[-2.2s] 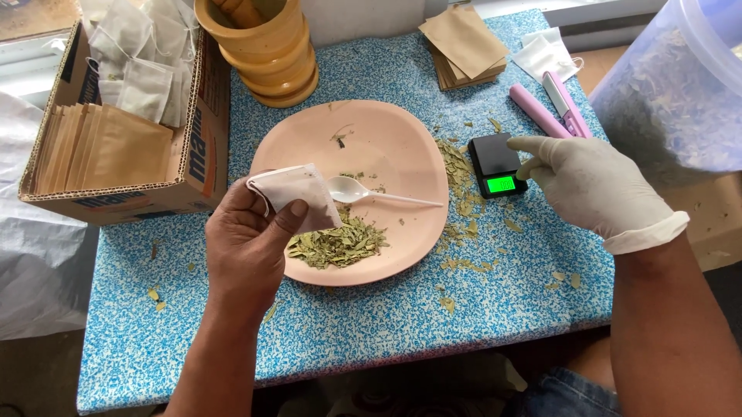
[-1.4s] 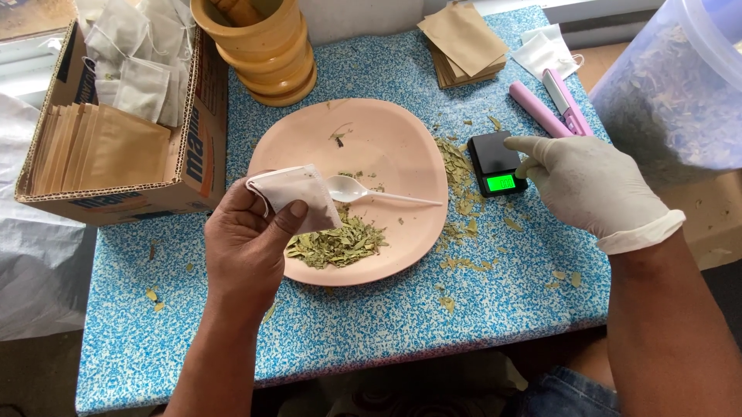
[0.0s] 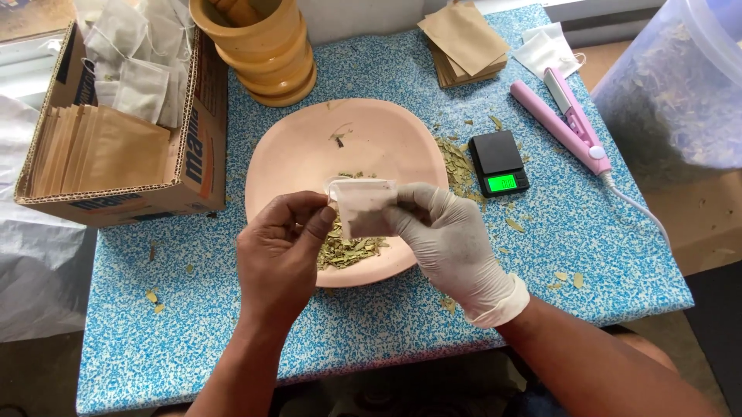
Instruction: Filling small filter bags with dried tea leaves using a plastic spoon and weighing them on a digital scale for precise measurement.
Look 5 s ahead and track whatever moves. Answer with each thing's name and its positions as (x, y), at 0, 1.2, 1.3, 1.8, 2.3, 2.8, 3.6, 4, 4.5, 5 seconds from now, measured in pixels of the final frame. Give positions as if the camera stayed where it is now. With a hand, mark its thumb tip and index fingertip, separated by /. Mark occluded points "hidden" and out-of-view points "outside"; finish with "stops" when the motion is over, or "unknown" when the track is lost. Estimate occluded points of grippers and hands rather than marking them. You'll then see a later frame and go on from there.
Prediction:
white filter bag with tea leaves: (364, 208) (342, 210) (340, 212) (340, 212) (371, 180) (494, 126) (496, 146) stops
left hand: (333, 214)/(329, 201) (341, 220)/(283, 161) (342, 222)/(285, 162) (352, 228)/(314, 174) (336, 219)/(322, 174) stops
right hand: (381, 213)/(376, 194) (367, 231)/(368, 202) (366, 231)/(367, 203) (365, 232)/(362, 202) (400, 202)/(396, 172) (513, 144)/(517, 121) (518, 151)/(518, 131) (538, 123)/(537, 116) (542, 116)/(539, 115) (543, 115)/(539, 114)

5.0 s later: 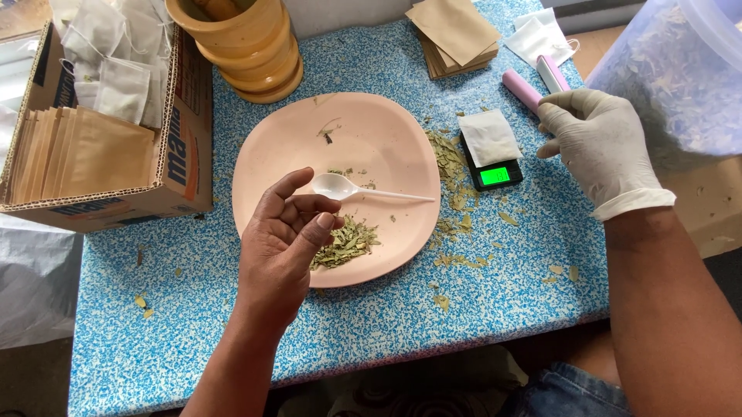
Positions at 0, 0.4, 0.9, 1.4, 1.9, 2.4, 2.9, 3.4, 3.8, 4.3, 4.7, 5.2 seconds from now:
white filter bag with tea leaves: (489, 138) (489, 138) (489, 138) (490, 138) (492, 136) (377, 154) (274, 192) (282, 200) (307, 207) (317, 216) (316, 192) (329, 198)
white plastic spoon: (369, 192) (369, 192) (369, 192) (369, 192) (369, 192) (369, 192) (369, 192) (371, 160) (355, 176) (347, 208) (361, 182) (366, 194)
left hand: (326, 217)/(312, 175) (326, 216)/(313, 175) (325, 216)/(312, 174) (323, 216)/(310, 175) (322, 215)/(307, 174) (327, 214)/(317, 177) (275, 199)/(272, 173) (271, 196)/(269, 208) (294, 212)/(289, 217) (310, 213)/(306, 194) (297, 222)/(279, 177) (300, 220)/(299, 191)
right hand: (537, 105)/(533, 104) (535, 107)/(532, 105) (533, 110)/(528, 107) (504, 130)/(510, 120) (504, 137)/(511, 114) (396, 176)/(399, 115) (368, 198)/(371, 163) (384, 168)/(391, 161) (382, 181)/(377, 164) (368, 204)/(363, 197) (393, 189)/(385, 171) (384, 203)/(382, 183)

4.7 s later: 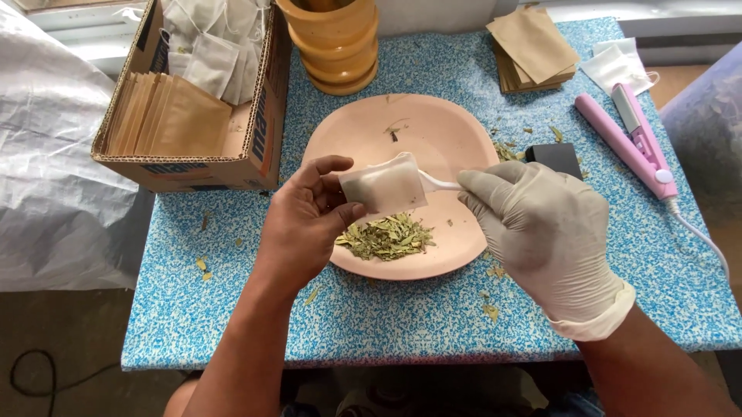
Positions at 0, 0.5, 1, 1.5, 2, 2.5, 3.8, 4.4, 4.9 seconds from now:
white filter bag with tea leaves: (384, 186) (395, 194) (395, 192) (396, 193) (395, 193) (395, 197) (345, 158) (366, 164) (422, 181)
white plastic spoon: (436, 183) (438, 195) (438, 198) (439, 203) (438, 203) (438, 201) (455, 181) (431, 210) (431, 210)
left hand: (364, 212)/(352, 167) (367, 211)/(369, 183) (369, 209)/(370, 180) (372, 212)/(371, 179) (370, 213)/(369, 178) (383, 229)/(375, 177) (331, 187)/(311, 157) (371, 202)/(350, 161) (385, 206)/(388, 175)
right hand: (465, 193)/(461, 175) (455, 206)/(454, 187) (453, 209)/(452, 191) (446, 214)/(445, 196) (447, 214)/(445, 198) (447, 211)/(445, 199) (469, 195)/(465, 178) (424, 207)/(431, 171) (449, 197)/(447, 175)

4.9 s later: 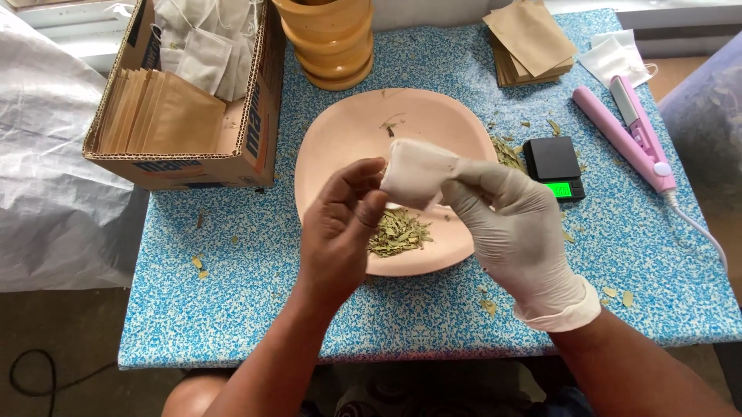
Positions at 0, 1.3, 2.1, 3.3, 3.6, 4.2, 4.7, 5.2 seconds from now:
white filter bag with tea leaves: (417, 175) (374, 182) (379, 186) (379, 188) (377, 187) (378, 187) (378, 188) (401, 199)
left hand: (380, 199)/(383, 168) (366, 192)/(367, 177) (375, 197)/(370, 180) (372, 198)/(369, 184) (371, 198)/(367, 183) (372, 198)/(369, 184) (372, 200)/(368, 189) (392, 210)/(390, 194)
right hand: (445, 190)/(443, 169) (567, 154)/(552, 130) (570, 156)/(549, 137) (568, 152)/(547, 138) (597, 156)/(576, 136) (588, 172)/(569, 155) (585, 171)/(565, 158) (443, 211)/(434, 171)

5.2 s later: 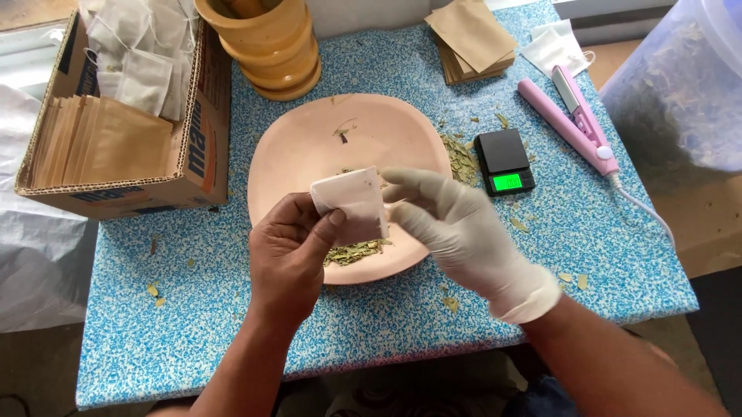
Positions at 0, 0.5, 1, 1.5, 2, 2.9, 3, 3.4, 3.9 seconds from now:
white filter bag with tea leaves: (351, 206) (350, 209) (353, 216) (414, 164) (509, 127) (504, 143) stops
left hand: (342, 218)/(340, 202) (343, 216)/(333, 194) (346, 219)/(328, 193) (338, 212)/(327, 180) (339, 214)/(333, 185) stops
right hand: (391, 214)/(381, 175) (376, 224)/(375, 201) (376, 228)/(374, 206) (433, 183)/(427, 165) (522, 139)/(525, 124) (539, 131)/(534, 131) (539, 127)/(535, 128) stops

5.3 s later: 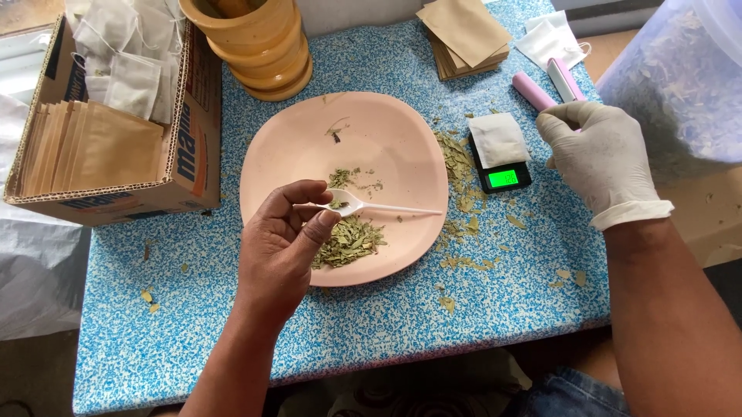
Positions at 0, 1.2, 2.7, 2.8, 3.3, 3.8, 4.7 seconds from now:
white filter bag with tea leaves: (499, 139) (499, 139) (489, 134) (474, 129) (371, 196) (331, 212) (328, 210)
left hand: (332, 215)/(327, 186) (332, 215)/(326, 186) (327, 212)/(324, 186) (332, 212)/(330, 188) (361, 229)/(354, 192) (319, 216)/(314, 199) (318, 215)/(312, 196)
right hand: (541, 119)/(534, 125) (538, 120)/(532, 127) (507, 110)/(505, 78) (498, 116)/(494, 78) (403, 186)/(394, 139) (477, 144)/(465, 110) (526, 147)/(488, 122)

